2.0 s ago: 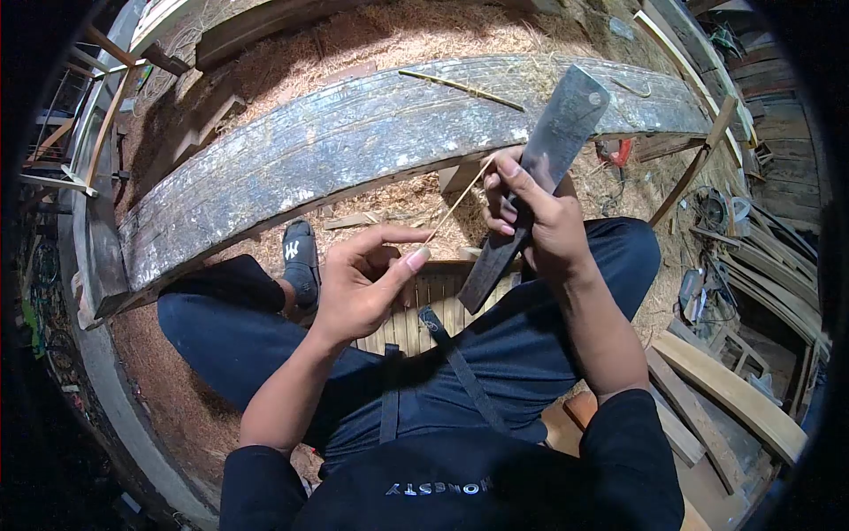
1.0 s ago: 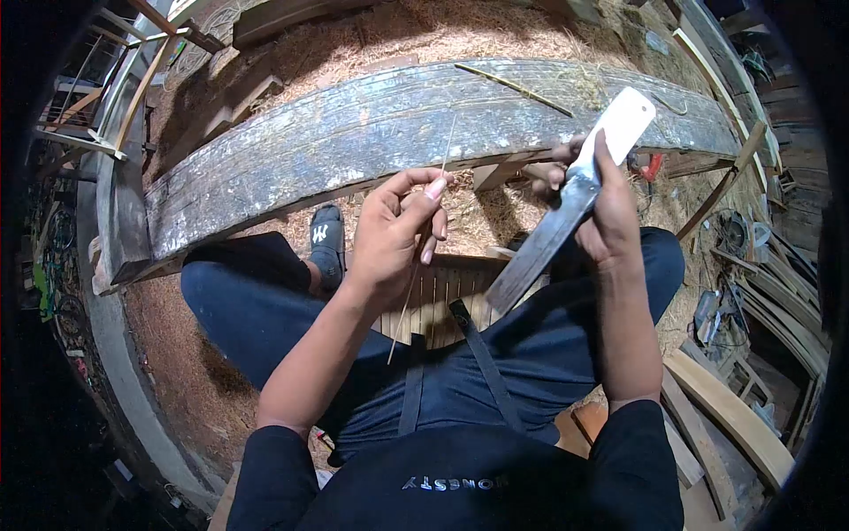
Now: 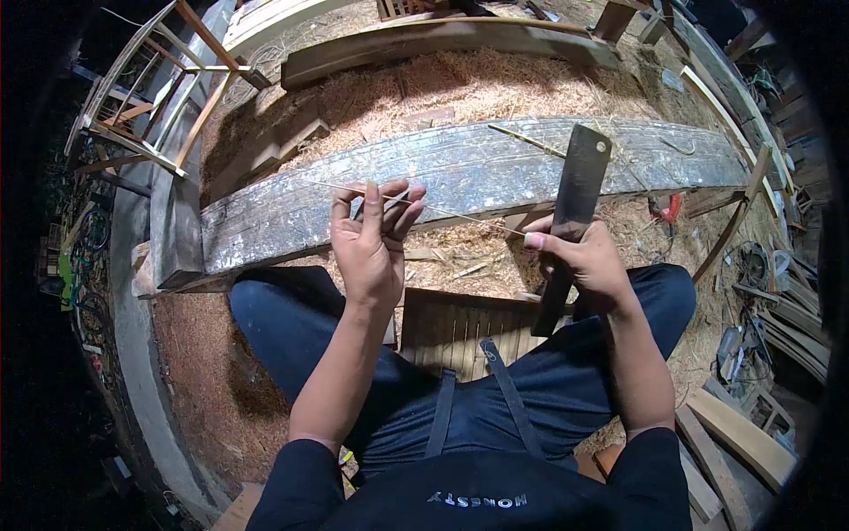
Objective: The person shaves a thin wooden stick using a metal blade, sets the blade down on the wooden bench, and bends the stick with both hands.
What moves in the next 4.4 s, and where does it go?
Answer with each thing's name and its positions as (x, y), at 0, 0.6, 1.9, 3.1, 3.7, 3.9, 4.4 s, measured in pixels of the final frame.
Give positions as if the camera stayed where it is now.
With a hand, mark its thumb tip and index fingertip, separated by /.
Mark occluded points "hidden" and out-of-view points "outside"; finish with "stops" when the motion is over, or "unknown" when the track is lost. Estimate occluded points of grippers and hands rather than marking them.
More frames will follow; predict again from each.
broad metal knife with dark handle: (572, 223) (582, 222) (552, 225) (481, 229) (468, 238) (470, 235) (464, 239)
thin pale wooden stick: (427, 207) (438, 202) (465, 256) (473, 259) (469, 258) stops
left hand: (370, 188)/(369, 185) (389, 193)/(384, 185) (471, 248)/(477, 221) (476, 248)/(481, 242) (472, 247)/(474, 240) stops
right hand: (531, 237)/(526, 237) (542, 227)/(539, 222) (562, 217)/(547, 204) (505, 266)/(494, 228) (497, 270)/(485, 234) (497, 270)/(486, 232) (491, 274)/(478, 237)

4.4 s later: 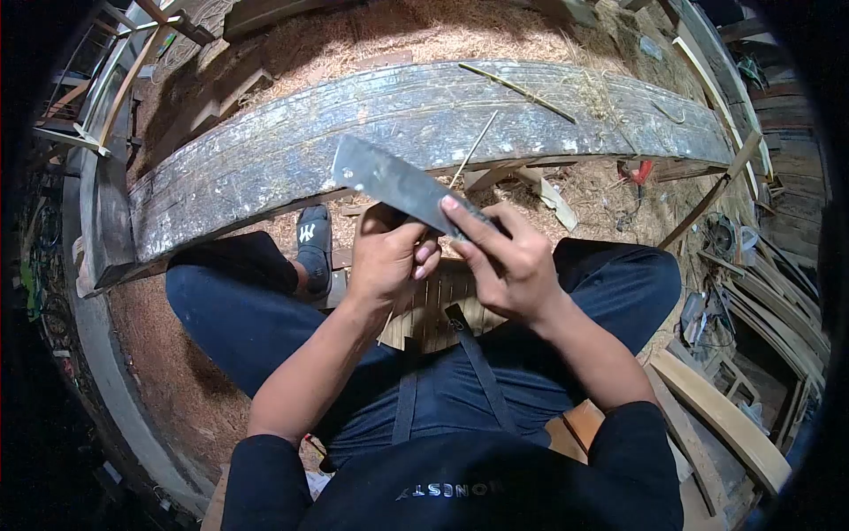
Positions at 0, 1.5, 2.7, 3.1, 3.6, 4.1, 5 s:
broad metal knife with dark handle: (428, 202) (460, 169) (449, 176) (439, 196) (451, 183) (443, 193) (430, 205)
thin pale wooden stick: (430, 223) (433, 225) (433, 230) (434, 236) stops
left hand: (433, 209)/(434, 203) (440, 213)/(440, 212) (437, 215)/(445, 220) (445, 218)/(452, 216) (448, 221)/(452, 219) (443, 223)/(447, 229) (441, 219)/(445, 222)
right hand: (461, 244)/(447, 200) (479, 216)/(472, 170) (477, 224)/(466, 179) (475, 235)/(462, 193) (478, 231)/(471, 183) (470, 239)/(459, 194) (467, 243)/(449, 204)

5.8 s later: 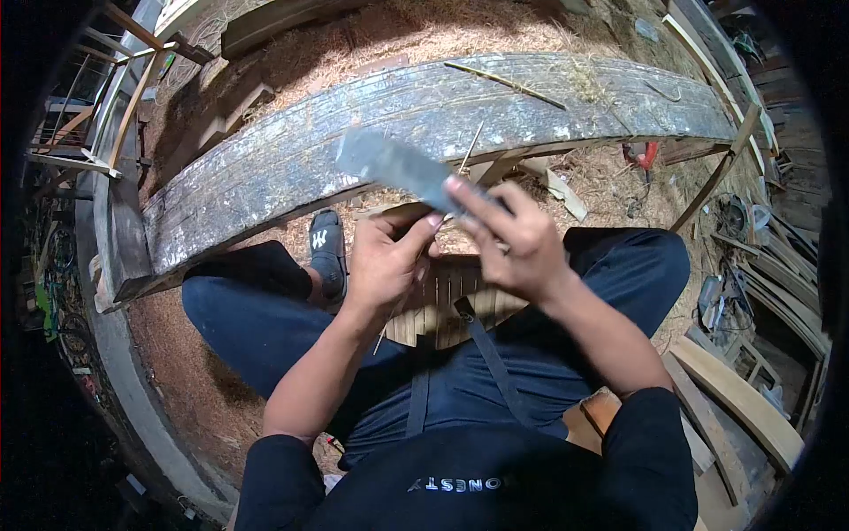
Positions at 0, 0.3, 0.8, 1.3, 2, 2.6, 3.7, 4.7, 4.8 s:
broad metal knife with dark handle: (435, 185) (442, 176) (452, 166) (448, 167) (429, 191) (455, 166) (500, 138) (454, 184) (472, 165)
thin pale wooden stick: (430, 232) (428, 233) (428, 235) (429, 233) (428, 236) (428, 235) (431, 239) (429, 216) (429, 215)
left hand: (437, 216)/(442, 211) (435, 217)/(446, 218) (440, 216)/(448, 220) (440, 218)/(447, 221) (438, 219)/(450, 225) (440, 218)/(455, 222) (440, 229)/(453, 226) (438, 203)/(441, 195) (440, 199)/(443, 194)
right hand: (472, 222)/(453, 182) (476, 219)/(459, 175) (482, 208)/(471, 165) (472, 212)/(460, 169) (456, 235)/(440, 195) (489, 208)/(474, 163) (515, 183)/(512, 140) (487, 240)/(475, 185) (496, 224)/(489, 168)

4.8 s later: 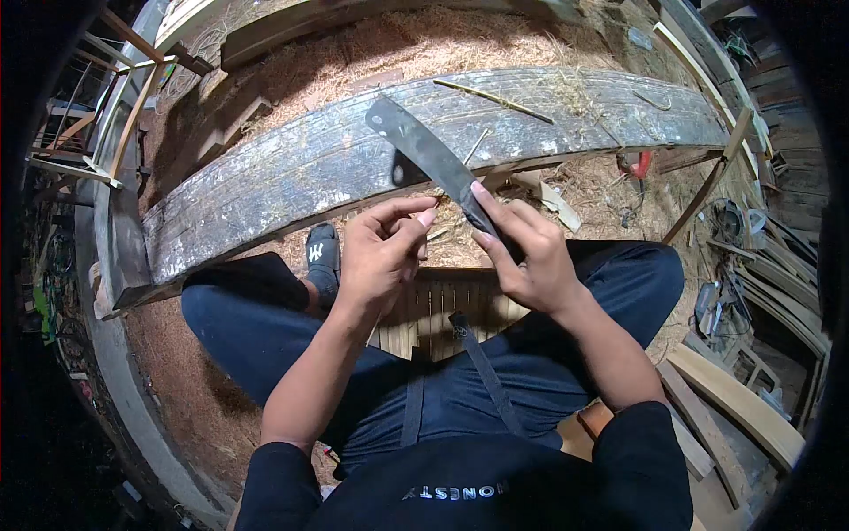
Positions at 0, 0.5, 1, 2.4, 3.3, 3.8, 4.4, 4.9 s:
broad metal knife with dark handle: (459, 182) (467, 176) (448, 189) (444, 191) (453, 180) (435, 205) (439, 190) (437, 194)
thin pale wooden stick: (418, 231) (418, 237) (421, 239) (433, 243) (426, 239) stops
left hand: (428, 215)/(432, 210) (429, 222)/(432, 219) (434, 217)/(432, 218) (439, 224)/(444, 219) stops
right hand: (483, 239)/(474, 184) (494, 231)/(484, 179) (493, 234)/(471, 187) (485, 235)/(466, 191) (500, 227)/(480, 178) (477, 247)/(456, 199) (485, 226)/(467, 182) (478, 234)/(458, 190)

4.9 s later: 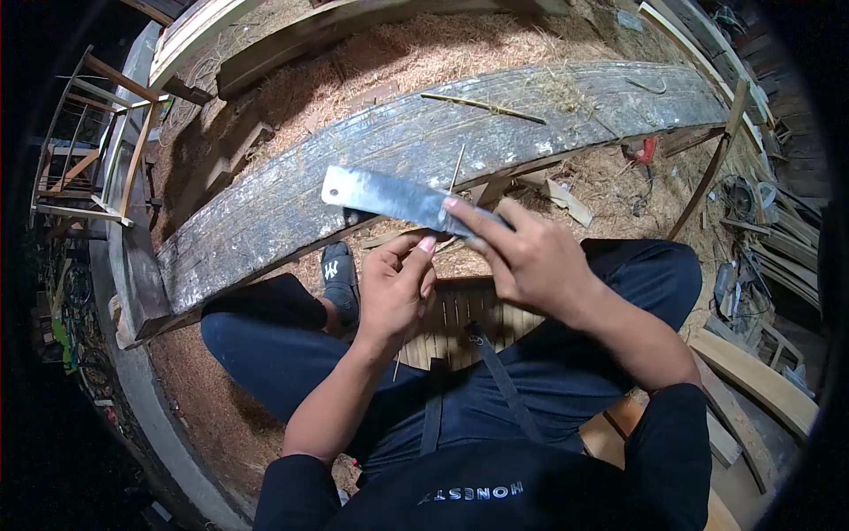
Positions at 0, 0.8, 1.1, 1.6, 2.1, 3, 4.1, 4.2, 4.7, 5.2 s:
broad metal knife with dark handle: (432, 210) (428, 223) (422, 229) (442, 197) (445, 191) (426, 221) (428, 224) (432, 216) (429, 221) (488, 142)
right hand: (478, 246)/(453, 204) (477, 255)/(447, 218) (477, 261)/(442, 224) (490, 240)/(466, 196) (486, 243)/(458, 195) (476, 258)/(449, 216) (480, 265)/(452, 222) (485, 254)/(456, 213) (477, 258)/(447, 222) (527, 186)/(510, 143)

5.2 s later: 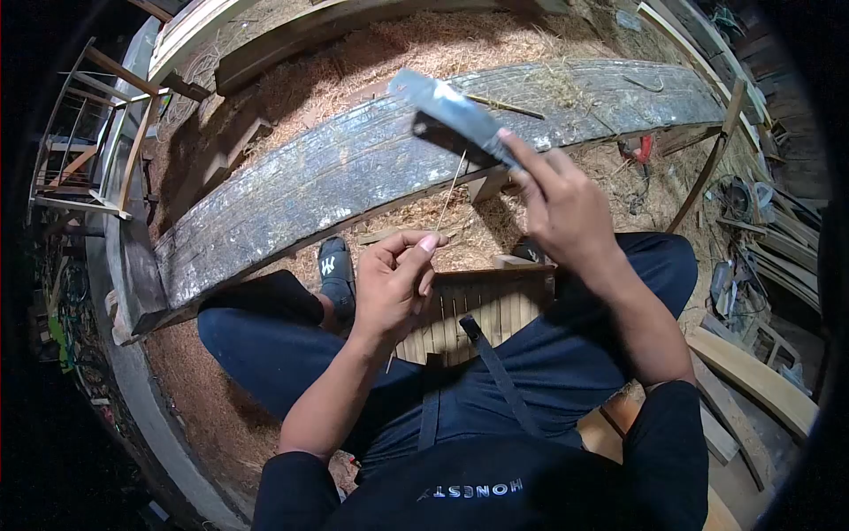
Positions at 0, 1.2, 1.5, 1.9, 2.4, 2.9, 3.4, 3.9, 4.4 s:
broad metal knife with dark handle: (488, 135) (423, 230) (431, 220) (450, 191) (459, 179) (456, 181) (450, 194) (423, 236) (457, 179)
left hand: (428, 235)/(443, 241) (421, 228)/(426, 229) (420, 229)/(431, 235) (425, 230)/(432, 228) (425, 232)/(432, 232) (423, 234)/(432, 230) (421, 235)/(432, 230) (415, 233)/(421, 243) (421, 232)/(434, 226)
right hand: (526, 179)/(509, 137) (473, 264)/(461, 228) (476, 258)/(467, 224) (494, 235)/(487, 199) (490, 222)/(486, 188) (489, 229)/(485, 192) (487, 235)/(483, 202) (466, 278)/(456, 241) (492, 228)/(488, 192)

